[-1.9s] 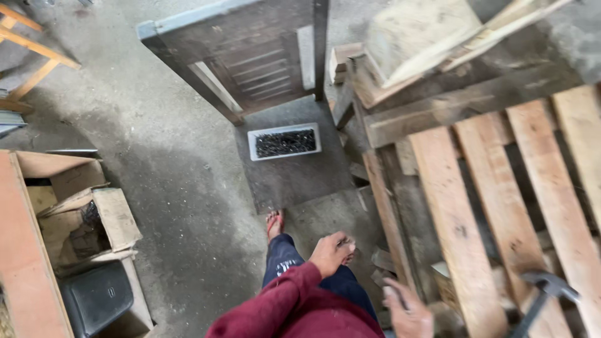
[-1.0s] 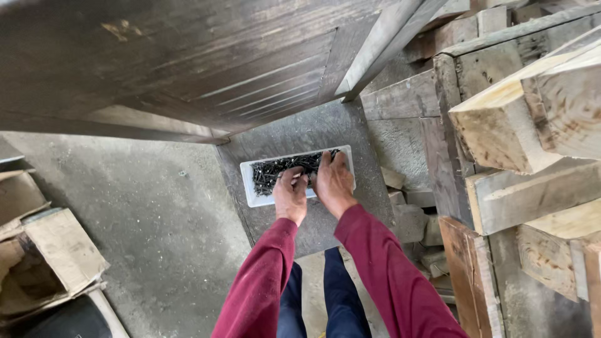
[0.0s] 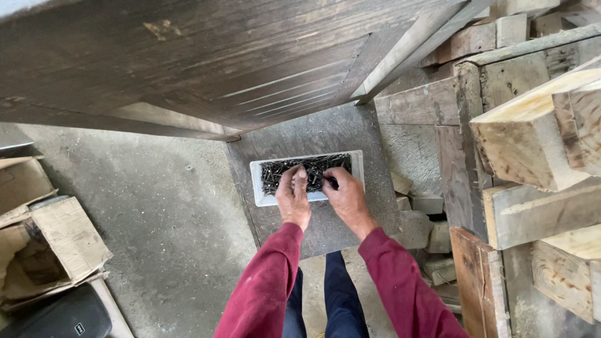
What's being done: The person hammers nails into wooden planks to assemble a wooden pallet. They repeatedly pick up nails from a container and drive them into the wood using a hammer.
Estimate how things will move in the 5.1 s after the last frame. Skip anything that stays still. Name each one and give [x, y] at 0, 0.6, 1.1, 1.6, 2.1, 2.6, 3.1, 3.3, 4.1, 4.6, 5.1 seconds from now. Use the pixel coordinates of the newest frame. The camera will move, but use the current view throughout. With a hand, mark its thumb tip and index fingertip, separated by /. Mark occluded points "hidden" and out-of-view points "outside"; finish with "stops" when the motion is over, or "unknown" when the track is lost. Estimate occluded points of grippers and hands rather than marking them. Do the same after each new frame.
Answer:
handful of dark nails: [295, 180] [290, 181] [291, 180] [299, 186] [299, 186] [293, 187] [295, 170] [297, 158] [290, 176] [291, 167] [297, 168]
left hand: [301, 171]/[302, 166] [273, 165]/[287, 167] [279, 162]/[290, 166] [290, 156]/[300, 170] [291, 162]/[306, 161] [289, 162]/[302, 164] [296, 148]/[303, 153] [309, 140]/[311, 147] [282, 146]/[291, 159] [284, 138]/[293, 150] [277, 142]/[299, 156]
right hand: [322, 183]/[324, 176] [324, 171]/[320, 163] [315, 165]/[317, 160] [343, 141]/[341, 139] [332, 195]/[330, 189] [308, 169]/[309, 163] [330, 165]/[327, 163] [322, 162]/[319, 162] [322, 163]/[320, 158] [322, 163]/[319, 160] [309, 163]/[305, 162]

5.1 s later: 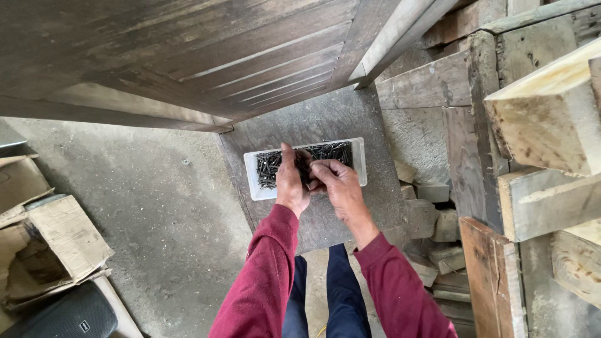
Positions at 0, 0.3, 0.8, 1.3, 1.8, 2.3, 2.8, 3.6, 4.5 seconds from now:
handful of dark nails: [303, 173] [289, 172] [290, 176] [294, 182] [329, 224] outside outside outside outside
left hand: [282, 145]/[305, 160] [275, 145]/[288, 157] [276, 147]/[288, 161] [277, 154]/[294, 162] [312, 177]/[323, 202] outside outside outside outside
right hand: [316, 167]/[311, 165] [361, 163]/[357, 162] [315, 174]/[318, 169] [343, 180]/[341, 176] [336, 232]/[343, 225] outside outside outside outside

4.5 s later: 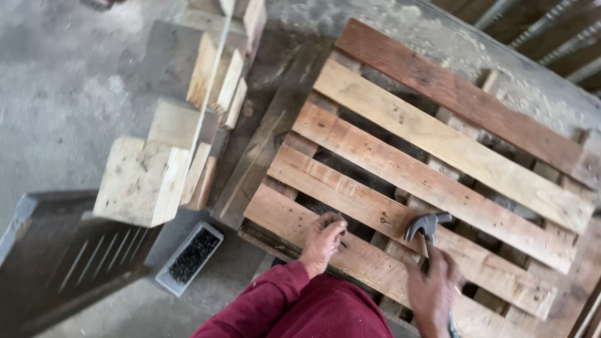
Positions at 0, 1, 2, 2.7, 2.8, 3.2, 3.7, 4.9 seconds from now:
claw hammer with black handle: [435, 263] [347, 242] [428, 241] [338, 213] [354, 214] [336, 227] [347, 223] [391, 194]
handful of dark nails: [333, 225] [265, 209] [260, 223] [259, 228] [262, 232] [260, 225] [264, 225] [265, 223]
left hand: [345, 225]/[342, 226] [272, 201]/[270, 198] [246, 214]/[253, 215] [247, 223]/[248, 218] [244, 221]/[246, 218] [251, 218]/[250, 218] [255, 208]/[260, 211] [264, 214]/[263, 215]
right hand: [406, 264]/[432, 253] [356, 271]/[364, 267] [400, 291]/[367, 274] [341, 237]/[349, 237] [357, 228]/[365, 234] [343, 232]/[346, 227] [346, 238]/[355, 243] [383, 297]/[341, 265]

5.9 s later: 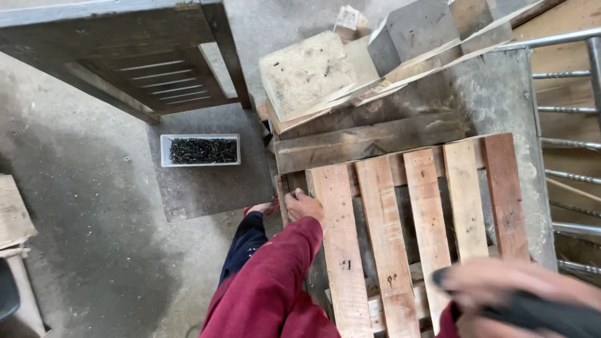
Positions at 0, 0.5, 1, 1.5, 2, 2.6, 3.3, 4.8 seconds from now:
claw hammer with black handle: [559, 315] [401, 236] [345, 265] outside outside outside outside outside
handful of dark nails: [295, 196] [285, 187] hidden hidden hidden [419, 321] outside [480, 330]
wooden pallet with five slats: [437, 258] [437, 258] [437, 258] [437, 258] outside [416, 327] stops
left hand: [297, 190]/[297, 193] [293, 180]/[292, 183] [311, 189]/[310, 194] [406, 310]/[399, 296] [411, 333]/[395, 310] outside/[418, 326] outside outside/[485, 337]
right hand: [498, 304]/[485, 269] [372, 261]/[369, 253] [342, 283]/[339, 289] outside outside outside outside outside

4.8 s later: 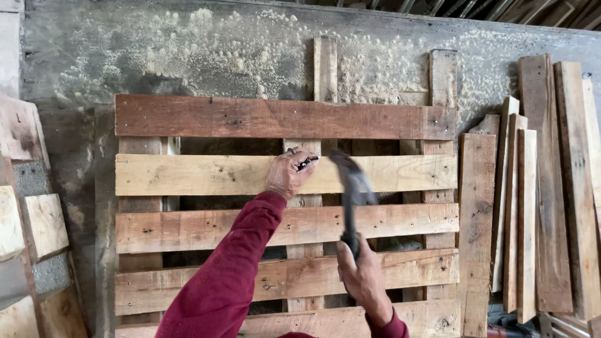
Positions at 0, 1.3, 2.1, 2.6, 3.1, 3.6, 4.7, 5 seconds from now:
claw hammer with black handle: [349, 221] [554, 297] [347, 209] [360, 176] [360, 183] [391, 166] [537, 182] [359, 188]
handful of dark nails: [304, 163] [266, 154] [296, 157] [286, 128] [303, 119] [293, 126] [268, 145] [274, 152]
left hand: [314, 166]/[315, 157] [271, 146]/[270, 144] [286, 134]/[293, 138] [294, 120]/[298, 124] [317, 119]/[315, 115] [305, 119]/[303, 113] [272, 130]/[273, 127] [275, 133]/[275, 132]
right hand: [339, 244]/[339, 247] [445, 273]/[419, 255] [348, 231]/[345, 236] [359, 194]/[359, 204] [357, 206]/[357, 216] [382, 192]/[374, 187] [443, 198]/[424, 179] [357, 196]/[354, 205]

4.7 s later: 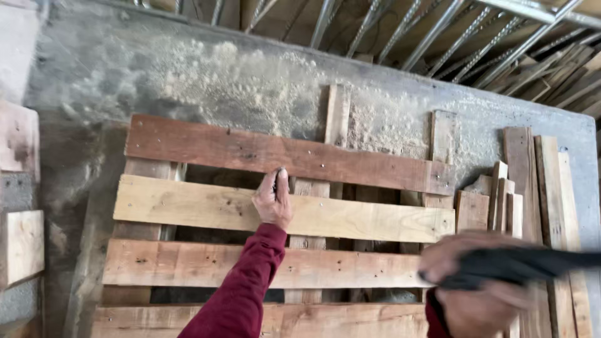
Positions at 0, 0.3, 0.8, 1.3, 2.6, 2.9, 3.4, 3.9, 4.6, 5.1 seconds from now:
claw hammer with black handle: [554, 263] [362, 235] [349, 256] [344, 272] outside [529, 330] [350, 268] outside [340, 318] [333, 309]
handful of dark nails: [276, 184] [281, 192] [289, 198] [296, 205] [255, 223] [251, 222] [257, 222] [246, 232] [278, 237] [296, 237]
left hand: [282, 170]/[283, 167] [284, 173]/[284, 171] [304, 198]/[305, 191] [310, 204]/[308, 198] [261, 214]/[263, 214] [259, 214]/[257, 213] [264, 213]/[265, 204] [256, 225]/[257, 228] [295, 238]/[295, 234] [309, 243]/[312, 234]
right hand: [459, 266]/[439, 242] [360, 244]/[356, 252] [347, 281]/[344, 284] [343, 295]/[341, 302] [373, 297]/[366, 296] [442, 306]/[421, 297] [346, 307]/[348, 305] outside/[443, 334] outside/[329, 334] outside/[328, 335]

